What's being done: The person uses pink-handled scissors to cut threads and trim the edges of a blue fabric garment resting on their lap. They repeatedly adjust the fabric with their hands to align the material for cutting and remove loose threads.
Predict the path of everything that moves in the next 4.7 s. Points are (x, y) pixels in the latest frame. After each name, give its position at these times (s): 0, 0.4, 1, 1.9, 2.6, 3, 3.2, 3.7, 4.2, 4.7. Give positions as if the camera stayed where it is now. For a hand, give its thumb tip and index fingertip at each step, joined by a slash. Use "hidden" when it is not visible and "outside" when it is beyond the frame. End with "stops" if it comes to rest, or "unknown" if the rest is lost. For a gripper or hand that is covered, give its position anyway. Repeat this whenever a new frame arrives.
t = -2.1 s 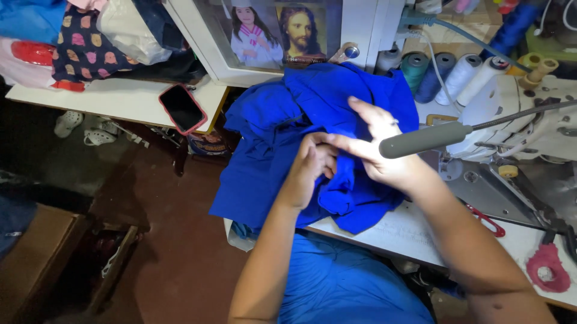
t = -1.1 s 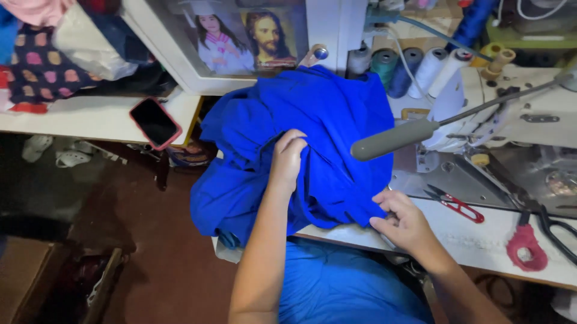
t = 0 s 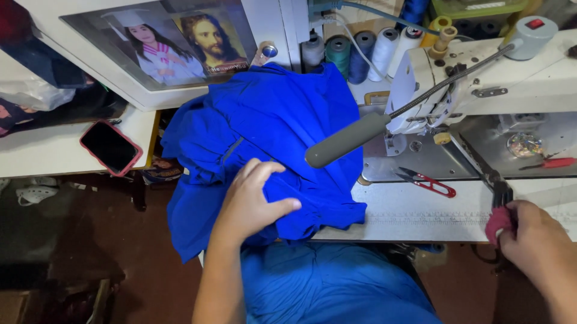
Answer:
large pink-handled scissors: (492, 182) (505, 200) (410, 217) (407, 181) (395, 186) (392, 189) (387, 190) stops
left hand: (297, 205)/(285, 173) (281, 184)/(263, 179) (310, 164)/(310, 156) (313, 180)/(306, 163) (324, 179)/(311, 147) (329, 179)/(308, 149) (327, 176)/(305, 151) (330, 180)/(307, 153) (331, 179)/(302, 158) (329, 181)/(300, 157)
right hand: (504, 231)/(514, 206) (514, 252)/(521, 241) (434, 238)/(452, 246) (457, 206)/(467, 199) (427, 230)/(448, 203) (418, 229)/(437, 207) (409, 229)/(427, 211) (409, 235)/(428, 213) (406, 235)/(424, 212) (400, 232)/(422, 216)

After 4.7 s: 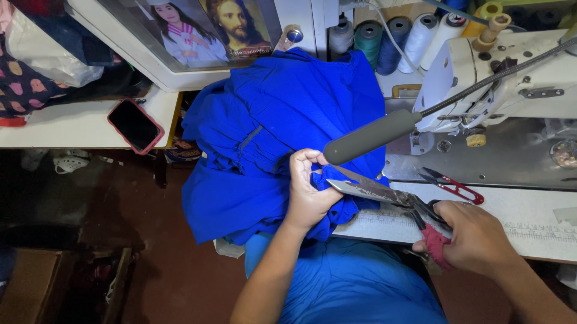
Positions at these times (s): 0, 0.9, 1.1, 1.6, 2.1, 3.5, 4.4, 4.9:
large pink-handled scissors: (408, 202) (410, 202) (411, 202) (409, 201) (412, 202) (411, 202) (410, 207) (422, 208)
left hand: (345, 182)/(318, 156) (346, 180)/(318, 152) (347, 179)/(319, 152) (348, 183)/(319, 152) (346, 180)/(322, 154) (347, 182)/(327, 155) (347, 186)/(328, 155) (355, 181)/(339, 152)
right hand: (417, 241)/(443, 226) (416, 240)/(453, 235) (416, 238)/(455, 235) (414, 239)/(451, 234) (416, 236)/(458, 236) (414, 238)/(455, 233) (418, 251)/(451, 246) (430, 248)/(470, 239)

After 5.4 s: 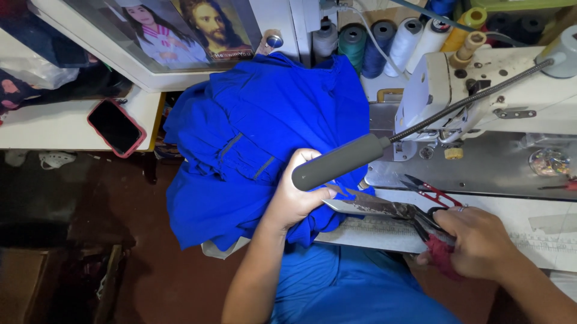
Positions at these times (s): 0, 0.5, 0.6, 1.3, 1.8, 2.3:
large pink-handled scissors: (406, 212) (423, 210) (438, 213) (441, 245) (421, 220) (406, 215)
left hand: (332, 192)/(322, 162) (338, 194)/(326, 166) (337, 195)/(323, 164) (309, 192)/(303, 184) (314, 209)/(292, 190) (317, 207)/(293, 188)
right hand: (417, 257)/(453, 237) (427, 254)/(459, 247) (450, 253)/(480, 257) (455, 297)/(468, 285) (454, 250)/(473, 249) (428, 241)/(456, 243)

